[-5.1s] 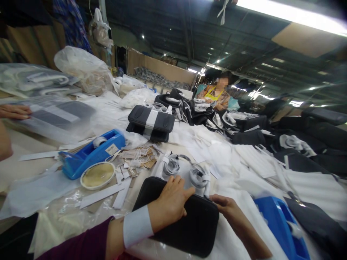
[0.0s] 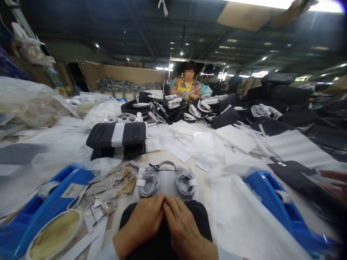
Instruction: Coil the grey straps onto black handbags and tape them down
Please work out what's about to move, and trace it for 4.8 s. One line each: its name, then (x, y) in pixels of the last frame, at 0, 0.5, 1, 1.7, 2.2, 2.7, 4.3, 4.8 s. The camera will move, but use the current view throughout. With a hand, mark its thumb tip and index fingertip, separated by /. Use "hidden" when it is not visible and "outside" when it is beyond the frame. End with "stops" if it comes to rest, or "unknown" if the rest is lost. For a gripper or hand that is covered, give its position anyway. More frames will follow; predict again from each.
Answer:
left hand: (161, 209)/(166, 203) (168, 171)/(172, 169) (171, 168)/(175, 167) (171, 167)/(172, 168) (170, 165)/(171, 167) (172, 168)/(172, 170) (171, 168)/(172, 169) (173, 169)/(170, 167)

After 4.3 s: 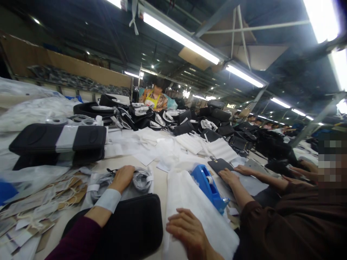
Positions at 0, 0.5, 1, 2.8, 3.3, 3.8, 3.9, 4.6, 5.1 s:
black handbag with coiled grey straps: (122, 213) (122, 213) (122, 213) (126, 210) (123, 215) (123, 221) (124, 220) (117, 221) (117, 221)
translucent white wrapping strip: hidden hidden (181, 187) hidden hidden outside outside (122, 158) (126, 164)
left hand: (132, 171)/(134, 173) (134, 173)/(132, 171) (136, 176)/(133, 173) (118, 160)/(117, 161) (113, 159)/(110, 158) (123, 162)/(124, 159) (122, 162)/(123, 159) (113, 163)/(119, 157) (125, 183)/(127, 180)

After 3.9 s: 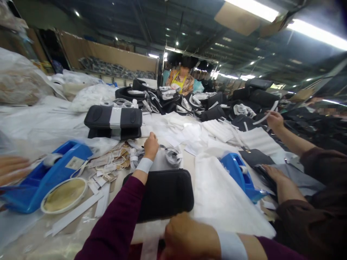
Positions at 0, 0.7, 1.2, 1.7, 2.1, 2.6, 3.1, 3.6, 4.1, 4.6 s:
translucent white wrapping strip: (150, 242) (156, 136) (158, 142) (158, 143) (160, 136) (158, 165) (158, 178) (159, 181) (158, 184) (159, 179)
left hand: (156, 140)/(156, 137) (150, 139)/(154, 135) (159, 157)/(160, 155) (160, 157)/(161, 155) (160, 158)/(161, 154) (154, 154)/(159, 152) (154, 155)/(160, 154) (154, 154)/(161, 152) (165, 170)/(163, 162) (159, 178)/(167, 163)
right hand: (158, 242)/(171, 241) (157, 142)/(157, 137) (157, 140)/(159, 141) (157, 137)/(155, 138) (157, 122)/(156, 123) (162, 174)/(155, 181) (162, 198)/(156, 205) (162, 201)/(156, 206) (163, 201)/(160, 207) unknown

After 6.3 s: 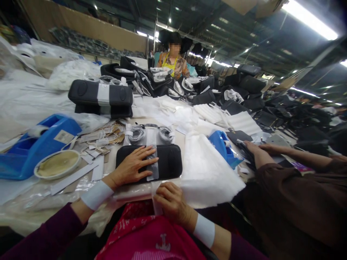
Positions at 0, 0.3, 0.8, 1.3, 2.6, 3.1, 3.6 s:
translucent white wrapping strip: (153, 166) (152, 166) (152, 166) (152, 163) (152, 158) stops
left hand: (151, 172)/(159, 160) (151, 173)/(159, 160) (152, 173)/(159, 159) (151, 171)/(158, 158) (145, 168)/(150, 164) (146, 170)/(154, 165) (147, 170)/(153, 164)
right hand: (157, 200)/(154, 201) (154, 209)/(152, 215) (159, 197)/(152, 204) (158, 193)/(154, 201) (152, 149)/(154, 152) stops

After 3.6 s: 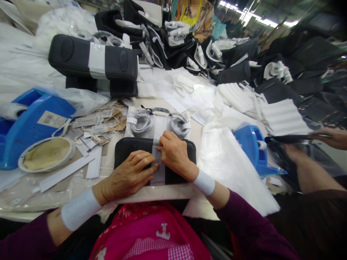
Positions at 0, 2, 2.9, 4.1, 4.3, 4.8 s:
piece of clear tape: hidden (287, 188) (155, 152) hidden hidden hidden
right hand: (158, 146)/(160, 147) (290, 188)/(285, 192) (152, 148)/(157, 149) (277, 145)/(270, 140) unknown

